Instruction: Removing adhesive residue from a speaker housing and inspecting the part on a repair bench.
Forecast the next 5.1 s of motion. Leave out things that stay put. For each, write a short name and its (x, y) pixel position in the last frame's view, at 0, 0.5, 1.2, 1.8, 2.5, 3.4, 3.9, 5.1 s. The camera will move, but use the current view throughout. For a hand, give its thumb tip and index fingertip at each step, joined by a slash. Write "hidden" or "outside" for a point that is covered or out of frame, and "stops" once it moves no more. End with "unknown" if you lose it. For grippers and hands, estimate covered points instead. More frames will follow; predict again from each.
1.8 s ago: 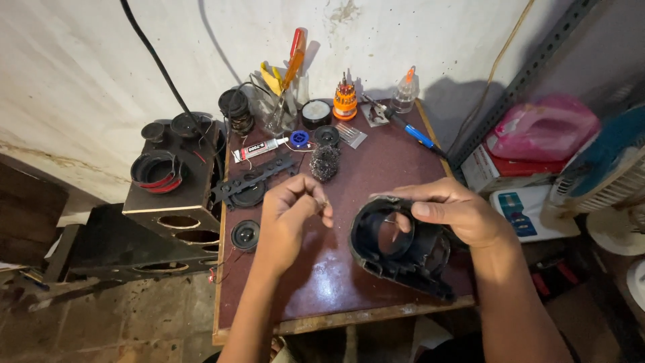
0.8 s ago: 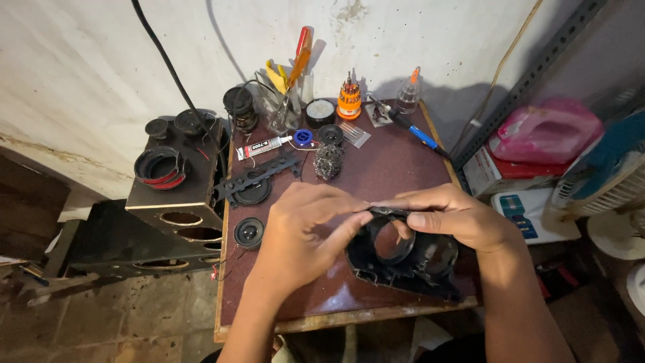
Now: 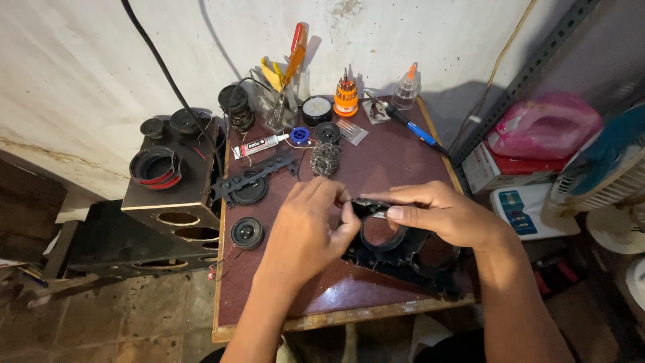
left hand: (346, 206)/(346, 203) (342, 208)/(345, 209) (356, 210)/(360, 197) (353, 206)/(349, 210) (339, 205)/(339, 207) (348, 202)/(353, 197) (349, 202)/(352, 200) (330, 205)/(337, 202)
right hand: (387, 212)/(362, 201) (392, 214)/(366, 202) (404, 208)/(378, 199) (389, 213)/(364, 203) (395, 206)/(373, 201) (384, 205)/(363, 194) (382, 205)/(364, 196) (438, 231)/(397, 213)

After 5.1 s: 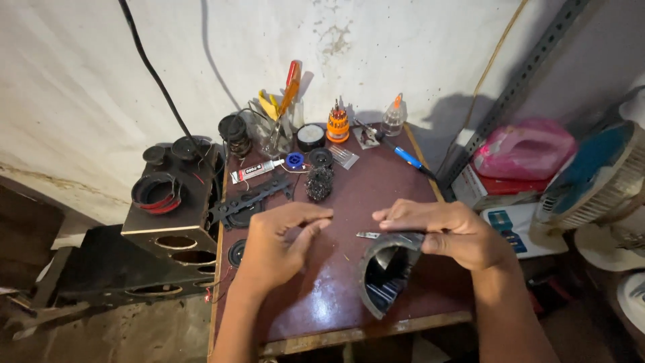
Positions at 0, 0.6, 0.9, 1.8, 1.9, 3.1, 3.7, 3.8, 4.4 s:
black plastic speaker housing: (389, 270) (357, 237) (359, 238) (355, 230) (355, 230) (347, 234) stops
left hand: (325, 221)/(331, 218) (366, 284)/(351, 189) (360, 266)/(341, 186) (346, 246)/(343, 192) (345, 247)/(342, 192) (336, 246)/(340, 194) (351, 246)/(345, 195) (352, 247)/(345, 195) (335, 250)/(342, 194)
right hand: (423, 244)/(386, 228) (387, 236)/(370, 211) (390, 223)/(380, 200) (399, 202)/(393, 206) (401, 201)/(394, 205) (399, 214)/(400, 217) (392, 219)/(386, 218) (394, 220)/(388, 222) (391, 218)/(389, 213)

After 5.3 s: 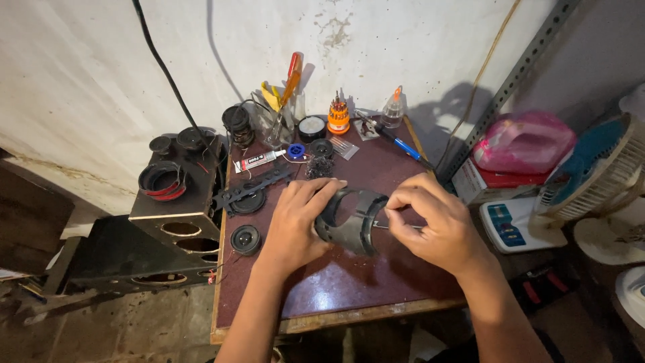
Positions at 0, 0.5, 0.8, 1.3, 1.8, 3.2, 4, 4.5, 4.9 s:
left hand: (330, 237)/(342, 182) (331, 234)/(343, 181) (335, 233)/(342, 182) (334, 236)/(342, 181) (337, 235)/(339, 181) (348, 223)/(336, 177) (342, 221)/(332, 175) stops
right hand: (392, 200)/(390, 207) (391, 203)/(393, 207) (390, 200)/(394, 205) (389, 194)/(393, 202) (412, 187)/(425, 190) (385, 201)/(380, 193) (384, 186)/(379, 192) (384, 189)/(381, 194) (385, 193)/(386, 195)

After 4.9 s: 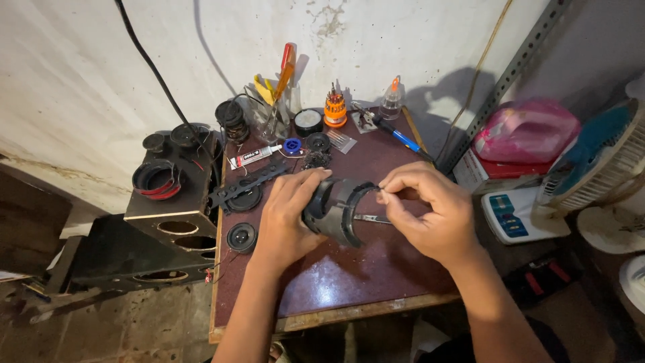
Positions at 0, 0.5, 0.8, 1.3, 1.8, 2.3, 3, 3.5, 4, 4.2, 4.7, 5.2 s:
black plastic speaker housing: (336, 210) (338, 210) (339, 210) (337, 208) (336, 210) (373, 210) (371, 204) (369, 205) (369, 208) (368, 208) (368, 205) (360, 205)
left hand: (336, 218)/(329, 172) (341, 217)/(330, 173) (337, 220)/(330, 174) (333, 222)/(329, 170) (345, 220)/(331, 171) (321, 262)/(349, 189) (351, 217)/(349, 213) (345, 211)/(349, 211) (356, 216)/(352, 215) (336, 202)/(342, 207) (355, 220)/(347, 212) (353, 263)/(345, 192)
right hand: (382, 188)/(383, 191) (385, 189)/(376, 192) (385, 190)/(377, 190) (387, 184)/(384, 182) (379, 216)/(377, 170) (415, 195)/(367, 177) (397, 188)/(362, 182) (383, 181)/(358, 180) (383, 182)/(355, 182) (394, 178)/(355, 178) (393, 179)/(353, 182) (372, 183)/(349, 187)

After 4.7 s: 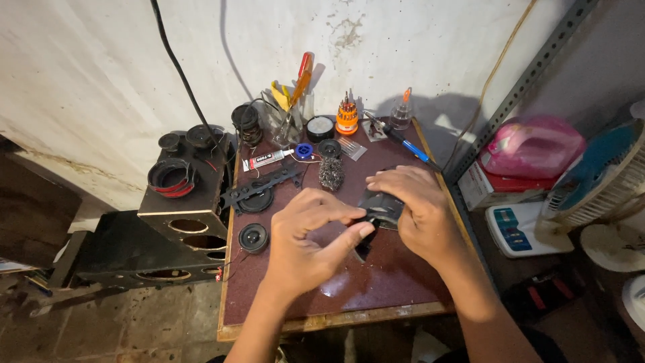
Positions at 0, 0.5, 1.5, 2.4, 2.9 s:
black plastic speaker housing: (381, 210) (372, 210) (334, 213) (344, 212) (349, 214)
left hand: (370, 223)/(363, 215) (368, 264)/(361, 196) (363, 233)/(350, 181) (362, 228)/(353, 181) (366, 224)/(358, 182)
right hand: (405, 186)/(367, 188) (384, 189)/(362, 192) (378, 215)/(375, 210) (369, 210)/(368, 208) (370, 213)/(371, 216)

